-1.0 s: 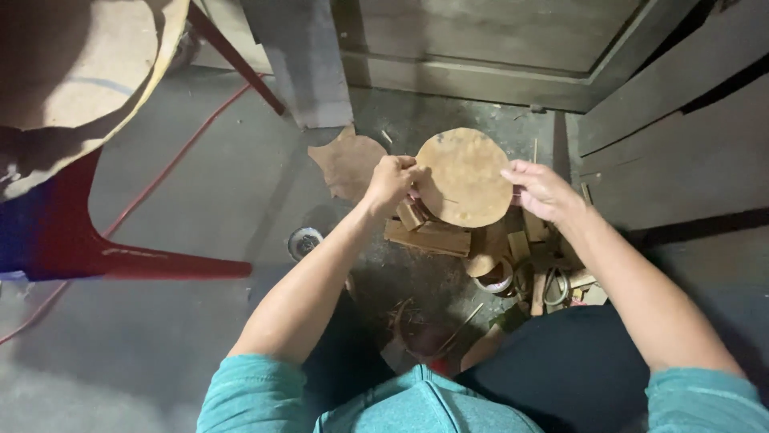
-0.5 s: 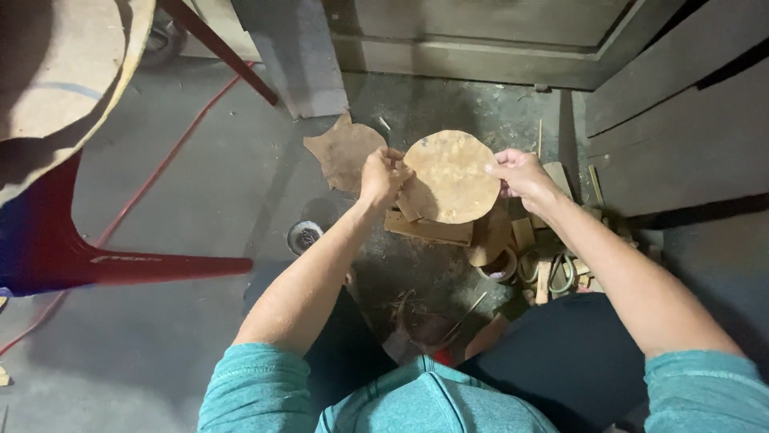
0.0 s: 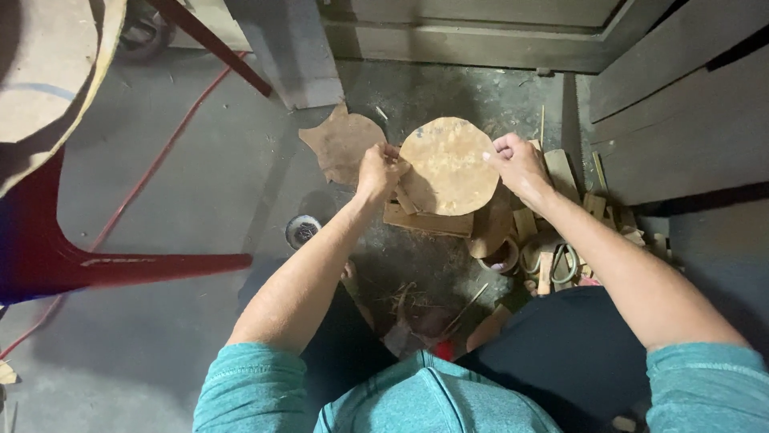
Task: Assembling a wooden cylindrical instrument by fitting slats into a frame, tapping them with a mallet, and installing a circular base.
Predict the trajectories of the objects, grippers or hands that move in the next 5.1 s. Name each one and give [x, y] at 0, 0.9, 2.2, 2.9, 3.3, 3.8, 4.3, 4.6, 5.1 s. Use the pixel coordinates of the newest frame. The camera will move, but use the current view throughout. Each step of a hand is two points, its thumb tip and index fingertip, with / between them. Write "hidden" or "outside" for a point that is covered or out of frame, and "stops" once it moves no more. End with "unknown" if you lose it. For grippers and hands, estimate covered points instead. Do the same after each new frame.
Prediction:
round tan hide disc: [448, 166] [454, 160] [446, 167] [460, 128] [454, 165] [452, 168] [446, 168] [449, 165] [447, 158]
small dark nail: [445, 196] [445, 196] [445, 196] [468, 166] [455, 203] [455, 203] [455, 203] hidden hidden
left hand: [407, 163]/[399, 155] [406, 161]/[404, 160] [404, 175]/[399, 171] [416, 135]/[407, 135] [414, 177]/[408, 172] [414, 183]/[408, 176] [411, 179]/[400, 168] [413, 177]/[404, 170] [429, 181]/[404, 164]
right hand: [486, 157]/[493, 151] [492, 134]/[498, 130] [476, 144]/[481, 141] [487, 96]/[490, 100] [472, 132]/[476, 130] [470, 135]/[474, 131] [461, 136]/[472, 119] [440, 200]/[444, 193] [439, 187]/[447, 184]

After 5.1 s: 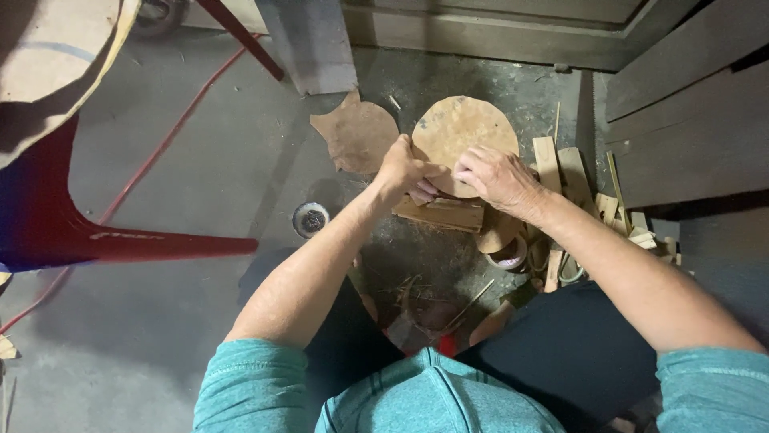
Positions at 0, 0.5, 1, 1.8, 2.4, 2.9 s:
round tan hide disc: [465, 147] [466, 154] [465, 160] [469, 163] [450, 142] [445, 144]
left hand: [446, 169]/[420, 153] [446, 175]/[427, 153] [431, 170]/[417, 153] [424, 155]/[419, 150] [417, 126]/[414, 131] [405, 126]/[406, 131]
right hand: [454, 177]/[464, 174] [489, 138]/[489, 142] [510, 143]/[513, 141] [504, 133]/[505, 128] [525, 97]/[523, 98] [521, 107]/[521, 110]

